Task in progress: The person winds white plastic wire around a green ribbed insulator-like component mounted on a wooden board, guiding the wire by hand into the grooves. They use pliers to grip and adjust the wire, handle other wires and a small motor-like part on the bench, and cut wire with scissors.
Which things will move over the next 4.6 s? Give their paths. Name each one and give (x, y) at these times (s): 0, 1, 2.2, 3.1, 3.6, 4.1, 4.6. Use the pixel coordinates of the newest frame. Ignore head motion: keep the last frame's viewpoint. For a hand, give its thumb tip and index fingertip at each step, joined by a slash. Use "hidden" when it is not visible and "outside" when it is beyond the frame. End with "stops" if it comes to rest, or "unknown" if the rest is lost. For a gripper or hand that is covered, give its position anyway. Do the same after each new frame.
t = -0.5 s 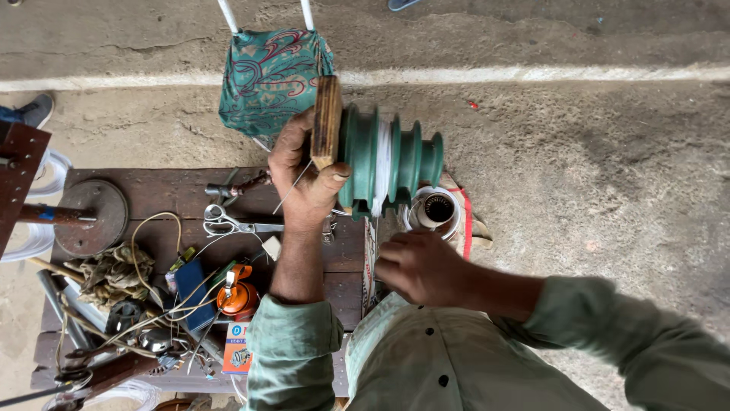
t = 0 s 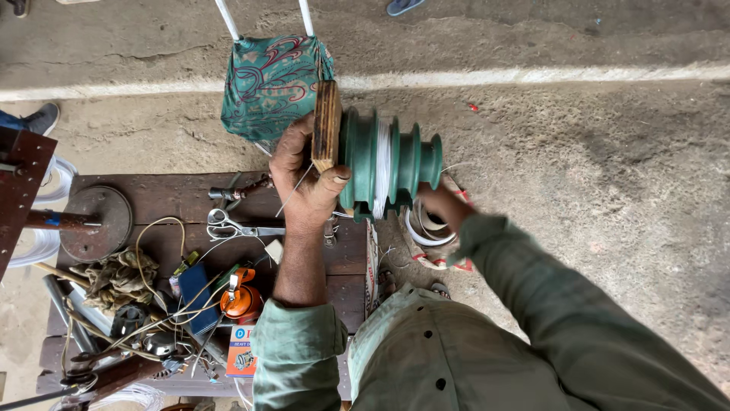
green ribbed winding form on wooden board: (371, 160) (370, 141) (336, 131) (363, 128) (364, 123) (382, 125) (378, 140)
white plastic wire: (381, 171) (376, 202) (374, 183) (372, 186) (375, 177) (382, 183) (385, 172)
left hand: (347, 179)/(326, 115) (316, 235)/(325, 235) (383, 180)/(381, 178) (406, 199)/(387, 211) (382, 183)/(371, 184) (392, 196)/(370, 187) (393, 228)/(361, 201)
right hand: (386, 178)/(389, 167) (383, 194)/(403, 155) (371, 182)/(395, 145) (376, 170)/(389, 142) (375, 158)/(389, 138) (384, 164)/(395, 139) (377, 217)/(401, 187)

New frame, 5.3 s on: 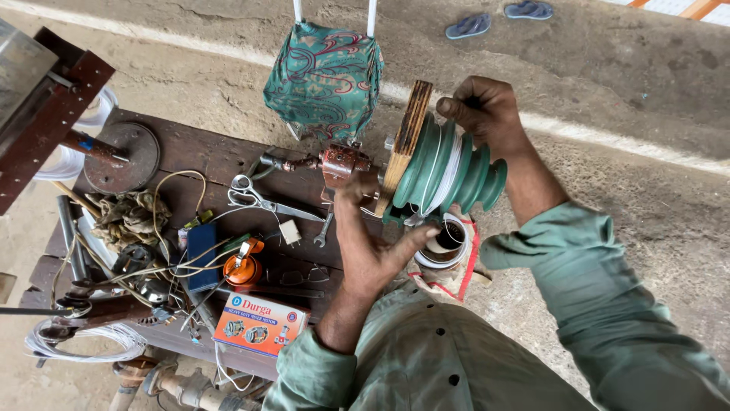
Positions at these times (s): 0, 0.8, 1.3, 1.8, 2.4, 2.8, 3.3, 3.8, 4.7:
white plastic wire: (443, 183) (440, 182) (423, 181) (410, 182) (445, 164) (427, 181) (441, 164) (426, 185) (431, 185)
left hand: (430, 226)/(377, 181) (425, 230)/(390, 198) (417, 213)/(411, 205) (394, 256)/(384, 229) (359, 261)/(350, 246) (350, 260)/(345, 246) (392, 169)/(382, 113) (412, 156)/(418, 126) (404, 154)/(417, 128)
right hand: (441, 103)/(457, 112) (431, 134)/(446, 141) (421, 163)/(427, 161) (409, 188)/(409, 177) (421, 214)/(437, 213) (428, 189)/(424, 186) (432, 198)/(454, 189) (393, 237)/(397, 240) (385, 261)/(399, 261)

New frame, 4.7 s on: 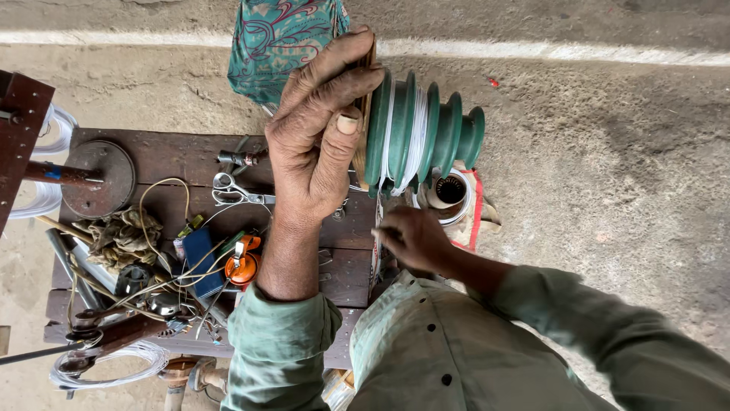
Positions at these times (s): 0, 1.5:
right hand: (383, 230)/(397, 227) (398, 183)/(409, 193)

